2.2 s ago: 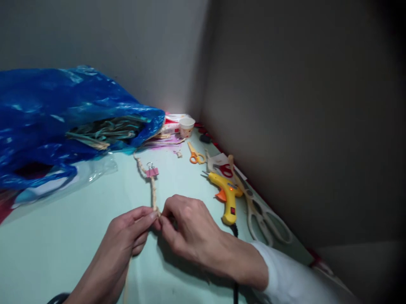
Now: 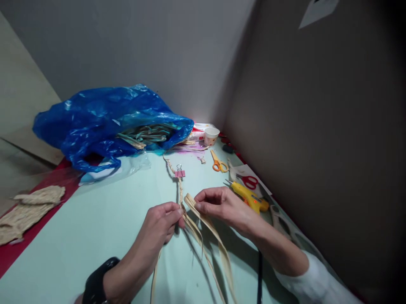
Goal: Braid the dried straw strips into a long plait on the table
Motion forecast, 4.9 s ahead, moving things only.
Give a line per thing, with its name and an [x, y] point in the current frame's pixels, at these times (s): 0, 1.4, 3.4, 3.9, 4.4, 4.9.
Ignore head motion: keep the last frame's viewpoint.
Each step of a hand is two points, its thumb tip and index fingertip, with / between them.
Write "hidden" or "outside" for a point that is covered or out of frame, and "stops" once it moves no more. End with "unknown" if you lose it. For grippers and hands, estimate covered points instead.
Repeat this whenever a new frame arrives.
single flat dried straw strip: [219, 241] [202, 257] [201, 258] [203, 257] [200, 243] [203, 243]
right hand: [196, 207]/[195, 210] [190, 213]/[191, 215] unknown

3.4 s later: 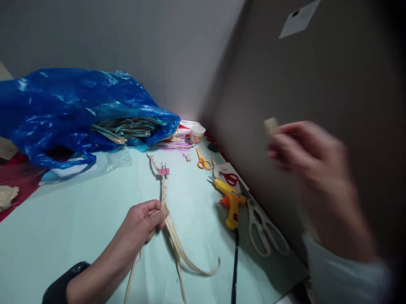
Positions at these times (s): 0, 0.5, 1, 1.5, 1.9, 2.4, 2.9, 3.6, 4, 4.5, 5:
single flat dried straw strip: [183, 255] [184, 254] [181, 242] [185, 241] [178, 227] [190, 206] [204, 242] [200, 244] [201, 253] [207, 249] [209, 258]
left hand: [170, 211]/[163, 222] [171, 209]/[165, 218] [171, 207]/[167, 216] [170, 210]/[168, 216] [169, 206]/[168, 219] [168, 206]/[168, 217] [169, 206]/[171, 211] [170, 206]/[172, 209] stops

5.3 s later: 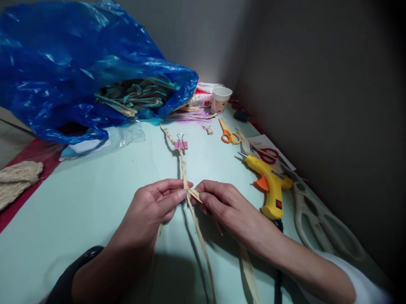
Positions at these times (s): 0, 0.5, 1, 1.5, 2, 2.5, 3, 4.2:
single flat dried straw strip: [244, 253] hidden hidden hidden hidden hidden [197, 261] [202, 278]
left hand: [191, 189]/[191, 186] [193, 189]/[191, 189] [195, 190]/[192, 188] [196, 189]/[192, 189] [193, 190]/[191, 189] [192, 192]/[190, 187] [192, 189]/[188, 187] [188, 220]/[192, 237]
right hand: [201, 194]/[201, 208] [194, 199]/[204, 216] [200, 199]/[207, 212] [206, 199]/[198, 208] [201, 201]/[194, 184] [192, 200]/[194, 196] [192, 191]/[187, 197] [190, 200]/[187, 217]

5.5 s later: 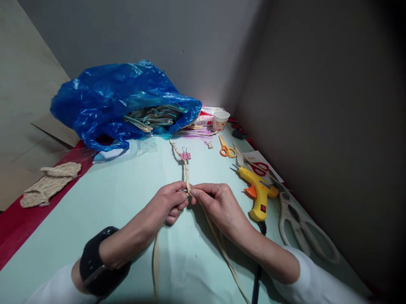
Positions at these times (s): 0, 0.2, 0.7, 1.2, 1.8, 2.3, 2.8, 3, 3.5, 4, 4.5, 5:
left hand: [194, 195]/[192, 199] [192, 191]/[192, 202] [190, 197]/[192, 205] [186, 193]/[190, 192] [182, 196]/[183, 180] [181, 202]/[179, 218] [182, 218]/[187, 222] [184, 215]/[186, 220] [185, 199]/[186, 200] [188, 198]/[184, 209] [186, 196]/[179, 210] [185, 202]/[186, 212]
right hand: [192, 191]/[189, 204] [196, 198]/[191, 209] [196, 213]/[189, 214] [188, 206]/[187, 206] [186, 196]/[185, 212] [188, 197]/[191, 213] [184, 195]/[187, 212] [185, 197]/[185, 211] [190, 200]/[185, 216] [195, 206]/[192, 214] [188, 233]/[182, 233] [188, 200]/[184, 198]

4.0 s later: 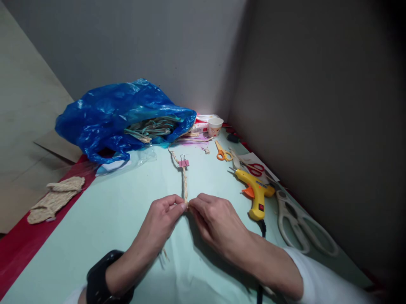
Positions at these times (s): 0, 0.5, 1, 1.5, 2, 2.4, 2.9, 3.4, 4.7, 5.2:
left hand: [188, 202]/[186, 214] [186, 201]/[181, 215] [186, 206]/[187, 216] [185, 208]/[183, 220] [179, 211]/[180, 226] [183, 224]/[186, 235] [188, 218]/[186, 230] [189, 206]/[187, 219] [192, 209]/[191, 216] [188, 211]/[188, 213]
right hand: [196, 210]/[194, 218] [191, 236]/[185, 237] [189, 204]/[185, 203] [183, 205]/[184, 217] [187, 204]/[188, 215] [186, 206]/[185, 216] [185, 204]/[187, 211] [190, 207]/[189, 219] [188, 237]/[186, 245] [184, 207]/[185, 222]

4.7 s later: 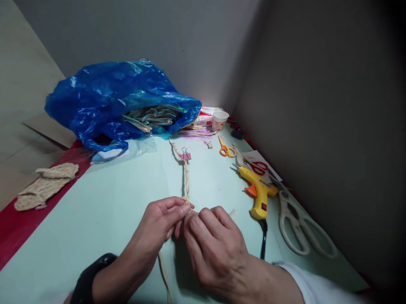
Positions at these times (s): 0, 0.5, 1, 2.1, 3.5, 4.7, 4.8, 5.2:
left hand: [194, 205]/[192, 212] [191, 207]/[190, 209] [182, 207]/[183, 206] [190, 205]/[190, 214] [192, 209]/[190, 217] [191, 211]/[190, 214] [190, 214]/[190, 216] [190, 209]/[190, 212]
right hand: [190, 234]/[186, 242] [186, 203]/[186, 218] [187, 205]/[185, 218] [188, 207]/[181, 214] [197, 222]/[192, 230] [185, 192]/[185, 198] stops

